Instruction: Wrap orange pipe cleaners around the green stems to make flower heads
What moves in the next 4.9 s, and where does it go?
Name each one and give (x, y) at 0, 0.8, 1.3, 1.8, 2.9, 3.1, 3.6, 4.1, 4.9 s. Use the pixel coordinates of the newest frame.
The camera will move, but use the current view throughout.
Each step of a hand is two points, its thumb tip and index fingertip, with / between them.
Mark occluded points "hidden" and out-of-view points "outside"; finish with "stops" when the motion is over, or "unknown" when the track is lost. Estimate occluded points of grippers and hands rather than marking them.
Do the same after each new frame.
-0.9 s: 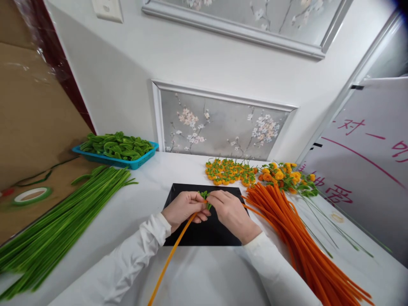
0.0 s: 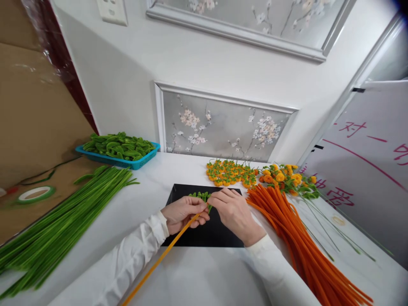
light orange pipe cleaner: (182, 232) (210, 204) (211, 204) (258, 229) (217, 193) (215, 181) (225, 179) (211, 177) (225, 189)
left hand: (210, 206)/(205, 212) (204, 204)/(208, 211) (201, 203)/(203, 209) (202, 205)/(206, 209) (181, 189)/(182, 191) (174, 186)/(177, 187) (171, 185)/(172, 187) (165, 182)/(165, 182) (176, 172)/(183, 163)
right hand: (214, 203)/(210, 205) (214, 204)/(213, 207) (211, 204)/(209, 206) (210, 206)/(212, 215) (229, 193)/(231, 200) (229, 182)/(229, 185) (239, 181)/(237, 182) (226, 185)/(223, 173) (160, 287)/(166, 279)

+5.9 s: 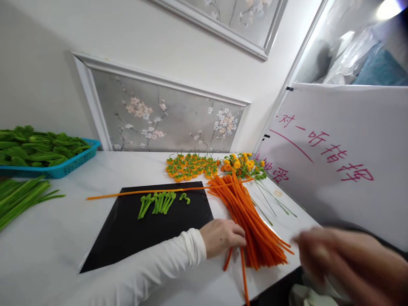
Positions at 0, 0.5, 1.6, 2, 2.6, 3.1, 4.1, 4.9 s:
light orange pipe cleaner: (175, 190) (175, 190) (175, 190) (175, 190) (175, 190) (178, 198) (137, 136) (251, 141)
thin wooden stick: hidden hidden (254, 187) (254, 181) (156, 210) (101, 230) (93, 241) (91, 253)
dark orange pipe cleaner: (244, 268) (251, 257) hidden hidden hidden hidden hidden hidden
left hand: (239, 240)/(246, 245) (243, 231)/(258, 236) (228, 205)/(241, 202) (199, 229)/(216, 229) (160, 206)/(169, 208) (104, 211)/(110, 201) (110, 214)/(119, 204) (116, 227)/(132, 217)
right hand: (310, 258)/(285, 252) (251, 194)/(250, 195) (263, 192)/(258, 191) (267, 185)/(263, 189) (171, 231)/(162, 228) (122, 201)/(125, 200) (80, 69)/(44, 34) (128, 41)/(53, 28)

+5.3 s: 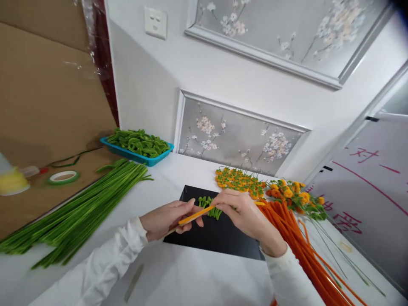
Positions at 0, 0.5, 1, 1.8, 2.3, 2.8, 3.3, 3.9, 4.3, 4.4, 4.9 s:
light orange pipe cleaner: (207, 209) (210, 217) (209, 221) (247, 215) (251, 218) (256, 222) (255, 223) (256, 221) (255, 221) (256, 223) (258, 205)
thin wooden stick: (173, 229) (193, 231) (213, 232) (217, 218) (211, 203) (209, 204) (208, 203) (211, 203) (211, 204) (210, 205) (213, 222)
left hand: (198, 201)/(204, 222) (199, 219)/(200, 226) (203, 222)/(203, 241) (205, 228)/(202, 230) (202, 212)/(202, 211) (198, 208)/(196, 215) (196, 208)/(189, 216) (200, 208)/(199, 215) (198, 209)/(195, 217) (197, 209)/(196, 217) (199, 221)/(200, 225)
right hand: (218, 205)/(211, 207) (222, 213)/(216, 214) (220, 214)/(213, 218) (212, 216)/(205, 220) (206, 223)/(214, 228) (205, 229)/(212, 233) (206, 229)/(216, 234) (208, 230)/(217, 236) (209, 229)/(211, 231) (211, 225)/(211, 227) (212, 212)/(210, 213)

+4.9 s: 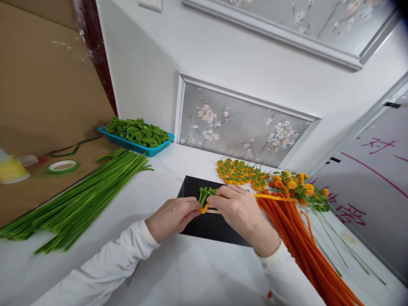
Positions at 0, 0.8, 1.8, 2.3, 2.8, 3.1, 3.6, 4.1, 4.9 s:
light orange pipe cleaner: (260, 196) (254, 209) (263, 210) (272, 217) (258, 212) (206, 204) (208, 204) (208, 208) (207, 205)
thin wooden stick: (213, 212) (218, 203) (213, 210) (222, 208) (211, 192) (212, 197) (214, 207) (216, 214) (218, 195)
left hand: (199, 211)/(200, 215) (200, 205)/(208, 202) (200, 208)/(206, 208) (201, 207)/(207, 207) (194, 198)/(203, 192) (199, 204)/(206, 201) (200, 210)/(206, 211) (204, 214)/(203, 216) (200, 202)/(206, 192)
right hand: (211, 202)/(210, 203) (210, 213)/(210, 219) (212, 198)/(213, 203) (212, 203)/(222, 213) (212, 212)/(217, 218) (211, 200)/(210, 201) (214, 195)/(213, 198) (215, 200)/(214, 206) (211, 213)/(224, 218)

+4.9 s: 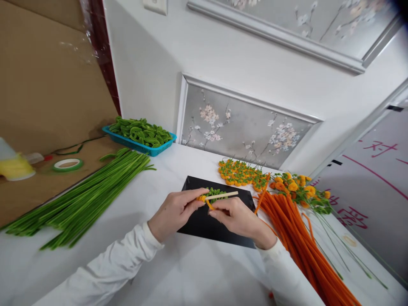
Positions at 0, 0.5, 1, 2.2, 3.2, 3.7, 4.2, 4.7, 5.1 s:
thin wooden stick: (219, 196) (216, 195) hidden (216, 197) (218, 205) (219, 209) (222, 209) (216, 195) (213, 197)
left hand: (202, 202)/(208, 192) (200, 201)/(206, 195) (202, 206)/(202, 208) (198, 200)/(202, 199) (200, 204)/(206, 205) (202, 209)/(207, 199) (204, 211)/(215, 204) (201, 201)/(207, 194) (199, 201)/(202, 190)
right hand: (213, 213)/(225, 218) (212, 212)/(214, 214) (212, 203)/(211, 204) (212, 214)/(219, 223) (207, 208)/(210, 210) (215, 196)/(216, 197) (215, 204)/(216, 211) (213, 211)/(217, 215) (212, 212)/(213, 215)

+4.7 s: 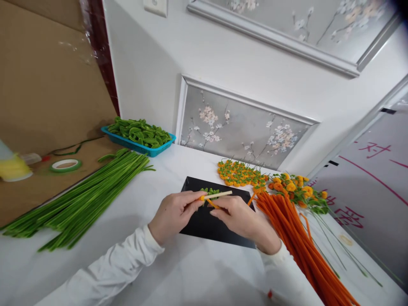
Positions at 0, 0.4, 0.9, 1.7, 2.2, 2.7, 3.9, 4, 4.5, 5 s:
light orange pipe cleaner: (210, 202) (203, 202) (209, 211) (214, 198) (201, 198) (206, 204) (213, 215) (212, 215) (205, 201) (203, 205)
thin wooden stick: (215, 196) (213, 197) (220, 215) (214, 190) (203, 184) (216, 203) (217, 199) stops
left hand: (201, 202)/(207, 194) (199, 201)/(202, 190) (205, 214)/(206, 212) (199, 199)/(205, 190) (194, 191)/(197, 184) (201, 204)/(206, 199) (202, 204)/(208, 201) (203, 206)/(204, 208) (203, 209)/(203, 192) (202, 209)/(203, 210)
right hand: (213, 211)/(217, 215) (212, 213)/(213, 215) (216, 199)/(216, 202) (215, 208)/(213, 203) (211, 208)/(209, 208) (216, 195)/(213, 196) (212, 204)/(210, 199) (211, 198)/(211, 203) (211, 194)/(213, 210) (207, 198)/(212, 217)

